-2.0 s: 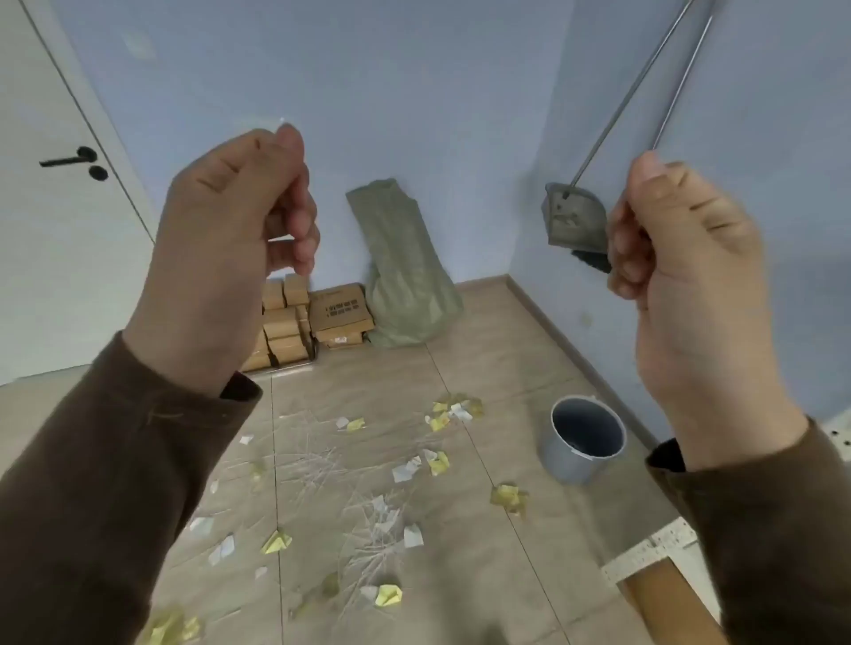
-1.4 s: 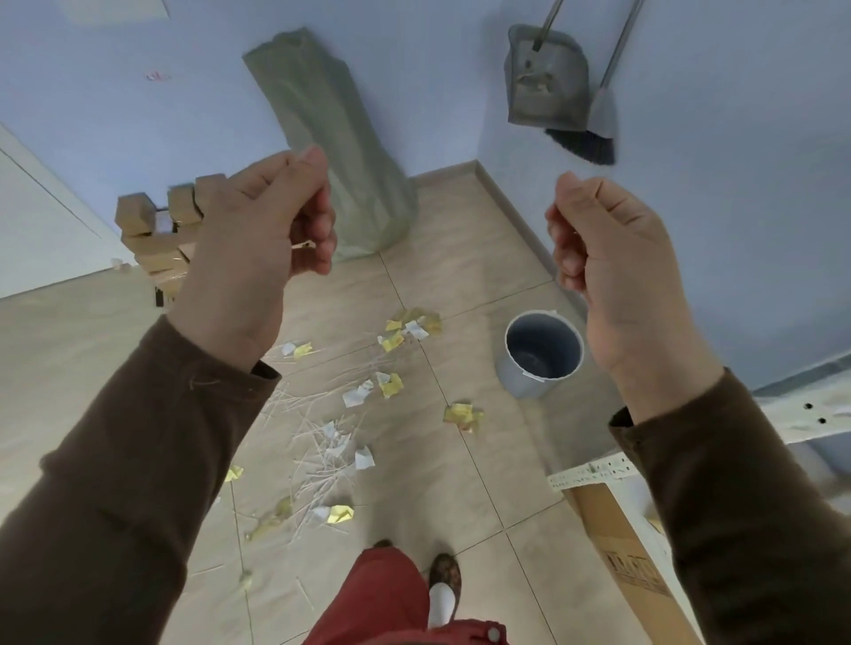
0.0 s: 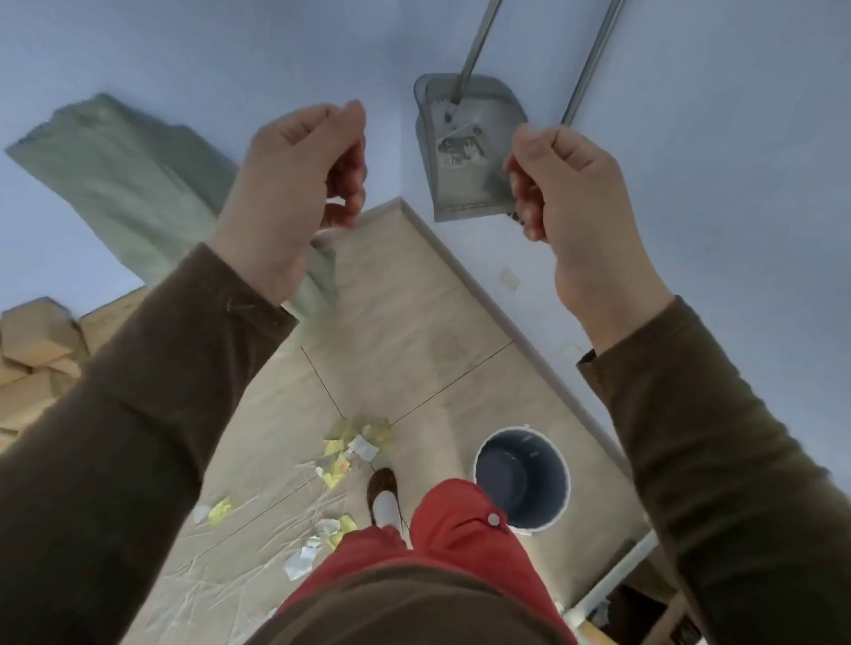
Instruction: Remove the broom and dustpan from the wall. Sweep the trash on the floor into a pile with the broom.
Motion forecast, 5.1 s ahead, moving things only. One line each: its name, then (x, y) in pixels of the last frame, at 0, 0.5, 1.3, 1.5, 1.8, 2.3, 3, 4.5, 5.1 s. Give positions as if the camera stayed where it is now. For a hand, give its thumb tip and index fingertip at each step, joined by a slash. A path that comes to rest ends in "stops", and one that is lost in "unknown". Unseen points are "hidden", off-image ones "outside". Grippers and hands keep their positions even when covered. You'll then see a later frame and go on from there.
grey broom with metal handle: (573, 106) (573, 106) outside outside outside outside (607, 1) (409, 549) outside
grey long-handled dustpan: (463, 126) (463, 126) (467, 104) (465, 97) (466, 90) (482, 101) (436, 219) (345, 490) outside
left hand: (363, 105)/(360, 155) outside outside outside outside outside outside (286, 610)/(269, 604) outside
right hand: (522, 137)/(510, 167) outside outside outside outside outside outside (422, 564)/(434, 578) outside

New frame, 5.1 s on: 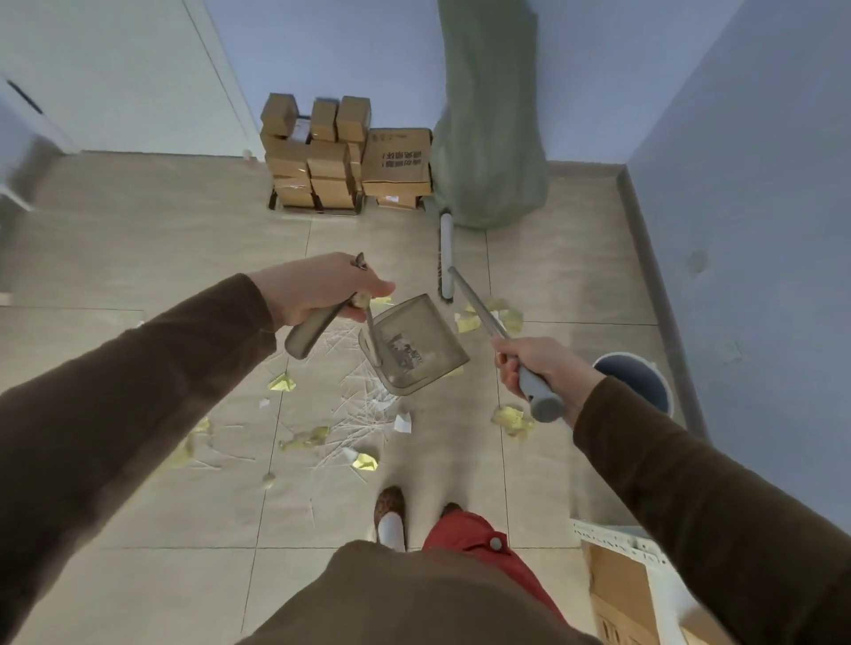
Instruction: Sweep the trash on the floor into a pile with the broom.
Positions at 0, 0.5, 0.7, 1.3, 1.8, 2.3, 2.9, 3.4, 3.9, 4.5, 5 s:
grey broom with metal handle: (484, 314) (416, 392) (378, 427) (119, 550) (18, 644) outside outside outside (129, 466) outside (91, 365)
grey long-handled dustpan: (394, 346) (290, 475) (233, 552) outside outside outside (196, 577) stops
pile of paper scraps and sticks: (352, 412) (352, 412) (352, 412) (352, 412) (352, 412) (352, 412) (352, 412) (352, 412) (159, 397) (126, 346) (112, 331)
left hand: (394, 291)/(378, 297) (232, 457)/(226, 438) (148, 532)/(158, 501) outside outside outside outside outside (43, 567)/(56, 559) (17, 491)/(31, 486) (20, 445)/(34, 444)
right hand: (489, 342)/(498, 354) (426, 424)/(436, 434) (388, 456)/(397, 465) (135, 583)/(141, 598) outside outside outside outside (156, 477)/(156, 483) outside/(10, 410) (118, 368)/(118, 376)

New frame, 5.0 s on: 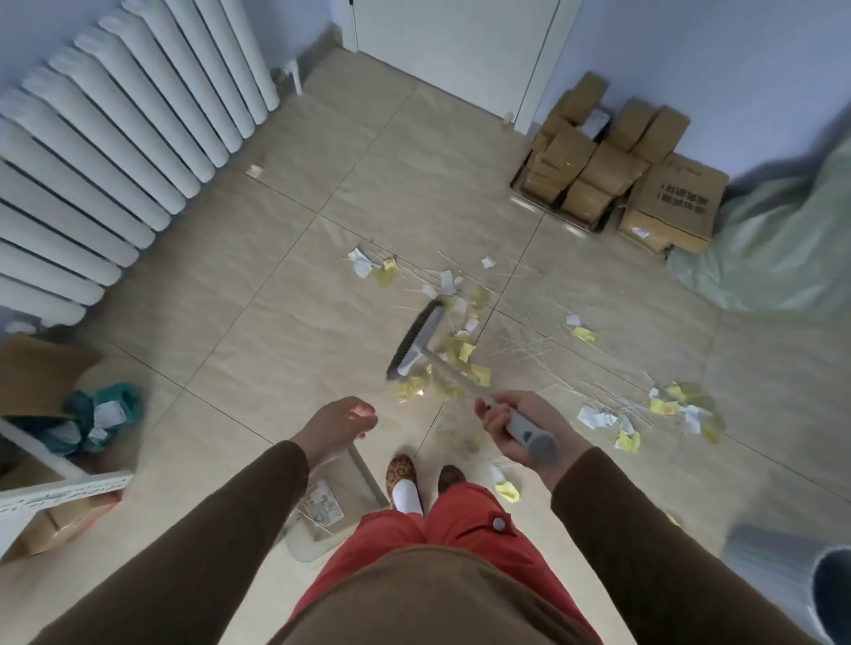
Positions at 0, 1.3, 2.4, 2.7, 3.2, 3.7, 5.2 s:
grey broom with metal handle: (459, 376) (546, 331) (628, 319) (677, 391) (736, 493) outside outside
pile of paper scraps and sticks: (492, 352) (525, 361) (526, 373) (537, 391) (567, 418) (579, 409) (578, 439)
left hand: (373, 422)/(372, 419) (457, 343)/(453, 342) (524, 340)/(520, 340) (545, 379)/(538, 376) (622, 458)/(612, 452) (752, 488)/(737, 482) outside
right hand: (489, 397)/(481, 401) (571, 359)/(569, 363) (624, 328)/(617, 331) (697, 414)/(698, 417) (736, 559)/(736, 532) outside outside

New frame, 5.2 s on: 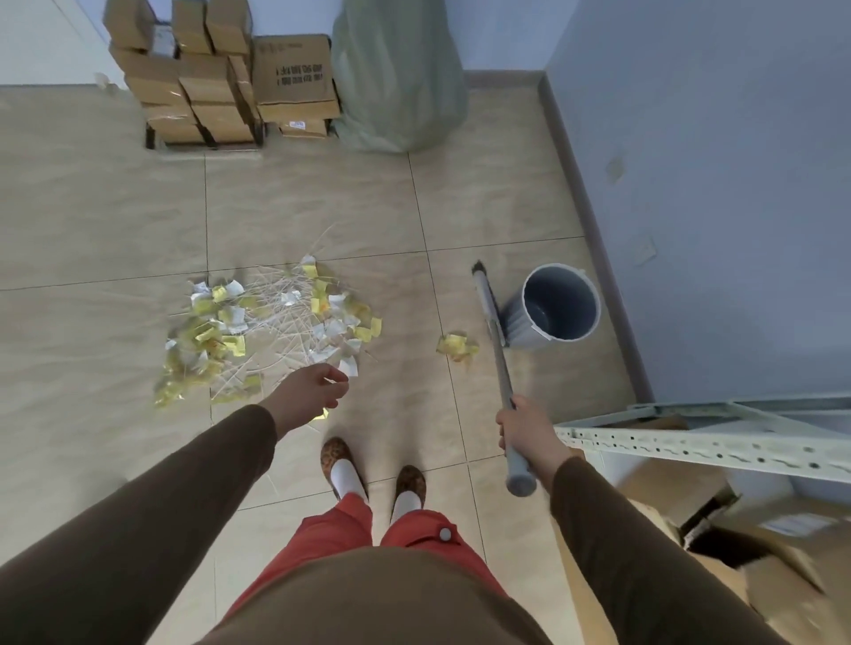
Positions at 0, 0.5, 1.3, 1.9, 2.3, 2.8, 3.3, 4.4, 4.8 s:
grey broom with metal handle: (503, 372) (428, 421) (302, 506) (138, 582) (241, 602) (257, 626) (242, 458) (71, 457) outside
pile of paper scraps and sticks: (266, 326) (277, 347) (240, 363) (169, 383) (195, 361) (195, 361) (195, 361) (146, 350) (268, 312)
left hand: (345, 387)/(345, 386) (348, 444)/(347, 441) (166, 542)/(173, 531) (72, 557)/(85, 548) (114, 530)/(126, 519) (136, 513)/(143, 506) (107, 532)/(117, 522) outside outside
right hand: (505, 417)/(500, 405) (447, 474)/(434, 450) (260, 538)/(274, 521) (179, 594)/(168, 618) (305, 643)/(286, 601) (304, 598)/(311, 614) (277, 450)/(278, 449) (99, 463)/(108, 460) (53, 564)/(68, 532)

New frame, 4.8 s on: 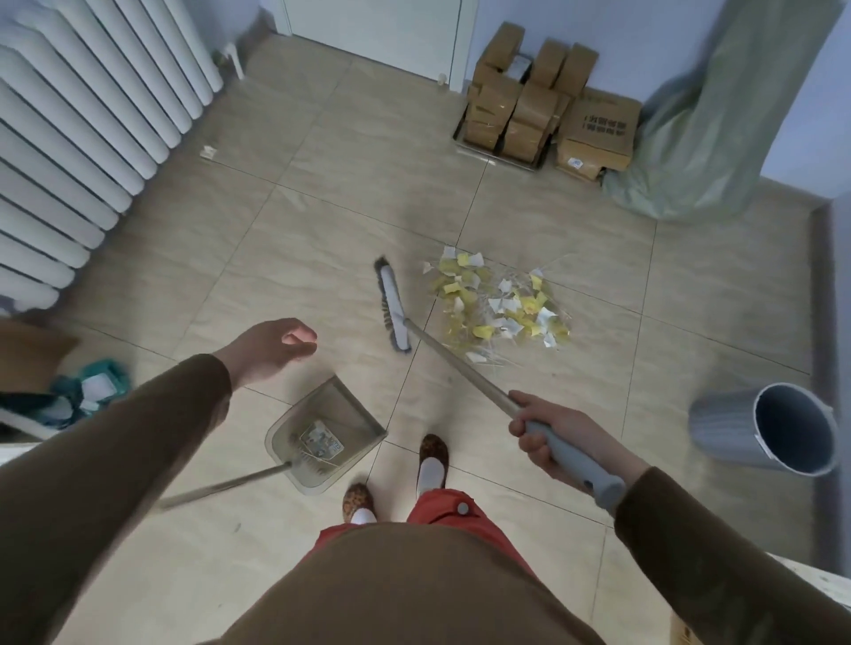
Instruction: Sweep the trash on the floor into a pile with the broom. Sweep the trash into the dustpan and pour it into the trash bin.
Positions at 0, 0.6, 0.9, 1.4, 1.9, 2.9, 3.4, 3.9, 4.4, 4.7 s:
grey broom with metal handle: (472, 375) (358, 402) (374, 409) (519, 364) (652, 306) (640, 353) (648, 353) (623, 252) (580, 318) (579, 340)
grey long-handled dustpan: (310, 446) (295, 454) (296, 448) (361, 377) (433, 365) (487, 344) (486, 339) (469, 329) (463, 324) (460, 323)
pile of paper scraps and sticks: (495, 303) (495, 303) (495, 303) (495, 303) (495, 303) (492, 284) (493, 274) (486, 282) (475, 294) (468, 295)
left hand: (312, 347)/(315, 342) (165, 499)/(159, 500) (170, 482)/(176, 476) (301, 380)/(305, 379) (441, 310)/(441, 312) (551, 293)/(545, 291) (545, 278)/(542, 281) (513, 256)/(507, 260) (508, 227)/(490, 247) (511, 236)/(495, 248)
right hand: (516, 416)/(507, 399) (387, 432)/(383, 409) (402, 445)/(400, 420) (543, 432)/(534, 418) (654, 341)/(650, 332) (671, 391)/(662, 374) (685, 400)/(672, 383) (630, 279)/(624, 271) (604, 359)/(590, 340) (608, 385)/(592, 362)

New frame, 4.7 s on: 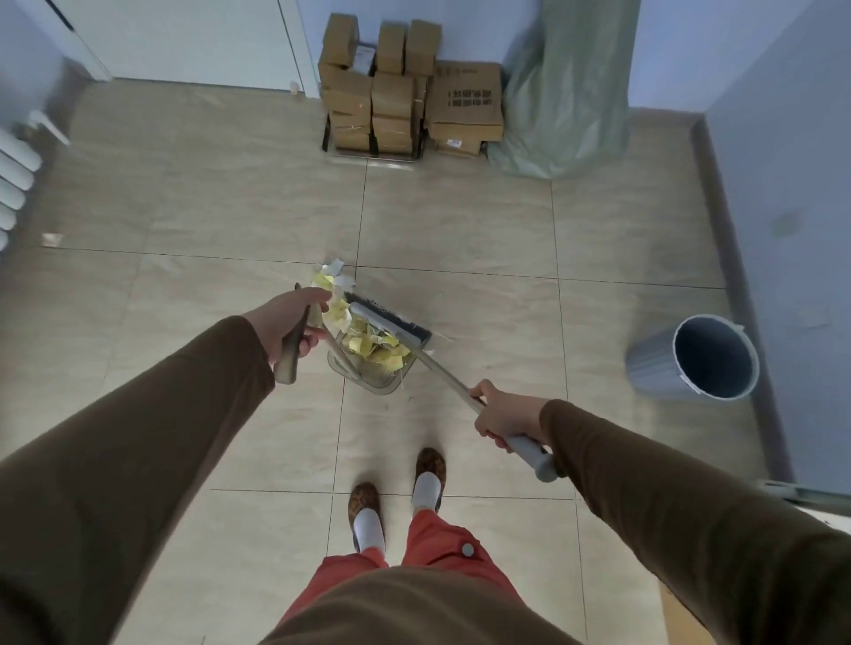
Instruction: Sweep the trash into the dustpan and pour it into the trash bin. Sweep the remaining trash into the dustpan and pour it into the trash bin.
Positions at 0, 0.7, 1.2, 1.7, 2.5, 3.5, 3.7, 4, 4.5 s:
grey broom with metal handle: (449, 380) (502, 405) (515, 455) (620, 461) (642, 475) (661, 471) (660, 461) (673, 404) (651, 290)
grey long-handled dustpan: (363, 360) (337, 369) (459, 353) (803, 388) outside (781, 296) (677, 270) (583, 205) (566, 158)
pile of paper scraps and sticks: (362, 330) (376, 290) (480, 240) (669, 288) (749, 365) (701, 362) stops
left hand: (333, 298)/(325, 313) (285, 409)/(290, 392) (359, 373)/(372, 355) (689, 346)/(700, 339) (849, 449)/outside (751, 265)/(738, 259) (654, 211)/(644, 214) (556, 159)/(552, 163) (550, 102)/(548, 101)
right hand: (486, 426)/(471, 398) (530, 457)/(525, 432) (540, 474)/(547, 480) (620, 490)/(622, 493) (639, 497)/(636, 495) (687, 527)/(673, 508) (692, 519)/(667, 479) (713, 450)/(686, 425) (695, 326)/(671, 315)

